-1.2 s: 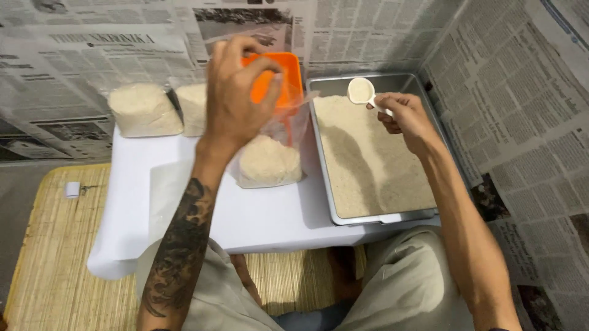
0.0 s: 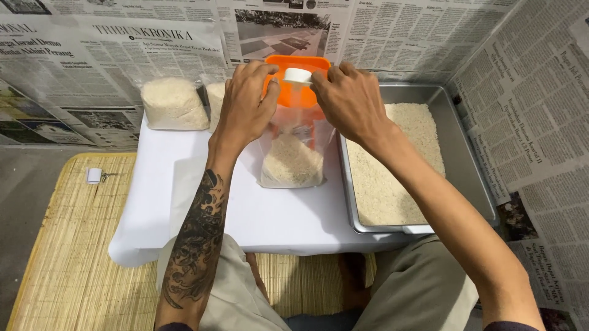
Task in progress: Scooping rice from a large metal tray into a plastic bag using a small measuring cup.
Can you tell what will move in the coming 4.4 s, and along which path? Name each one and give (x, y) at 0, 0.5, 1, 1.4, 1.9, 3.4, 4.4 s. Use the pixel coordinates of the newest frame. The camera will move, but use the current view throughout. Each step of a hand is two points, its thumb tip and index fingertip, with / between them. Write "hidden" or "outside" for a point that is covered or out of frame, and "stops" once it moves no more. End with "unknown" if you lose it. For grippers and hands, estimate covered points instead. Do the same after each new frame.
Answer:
small white measuring cup: (297, 76) (370, 60) (380, 144) (397, 133) (383, 146) (397, 100) (290, 76)
left hand: (275, 83)/(277, 72) (279, 74)/(285, 59) (385, 142)/(389, 135) (363, 140)/(372, 134) (363, 142)/(369, 136) (320, 81)/(327, 75) (268, 76)/(276, 73)
right hand: (318, 79)/(328, 89) (387, 76)/(386, 75) (394, 153)/(393, 151) (407, 147)/(407, 145) (399, 153)/(397, 152) (421, 109)/(409, 117) (319, 81)/(323, 91)

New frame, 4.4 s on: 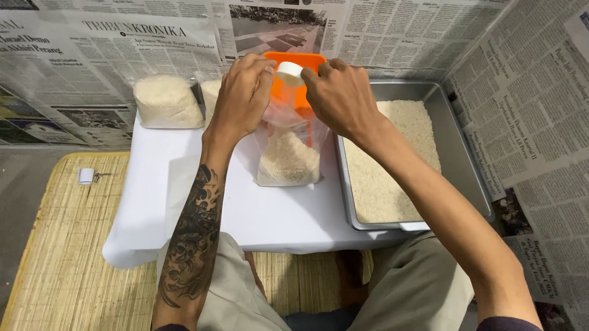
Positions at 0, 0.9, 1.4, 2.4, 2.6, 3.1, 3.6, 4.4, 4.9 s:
small white measuring cup: (289, 72) (416, 129) (410, 140) (399, 139) (400, 138) (394, 103) (309, 71) (290, 72) (310, 71)
left hand: (267, 72)/(275, 69) (390, 139)/(396, 132) (367, 134)/(369, 133) (364, 138)/(366, 138) (364, 140)/(366, 139) (363, 106)/(372, 100) (274, 74)/(278, 75) (269, 68)/(275, 67) (275, 120)/(274, 107)
right hand: (318, 77)/(322, 87) (430, 142)/(431, 139) (423, 151)/(423, 153) (415, 146)/(416, 152) (416, 146)/(412, 150) (415, 116)/(403, 118) (339, 78)/(328, 82) (317, 80)/(322, 86) (334, 112)/(330, 95)

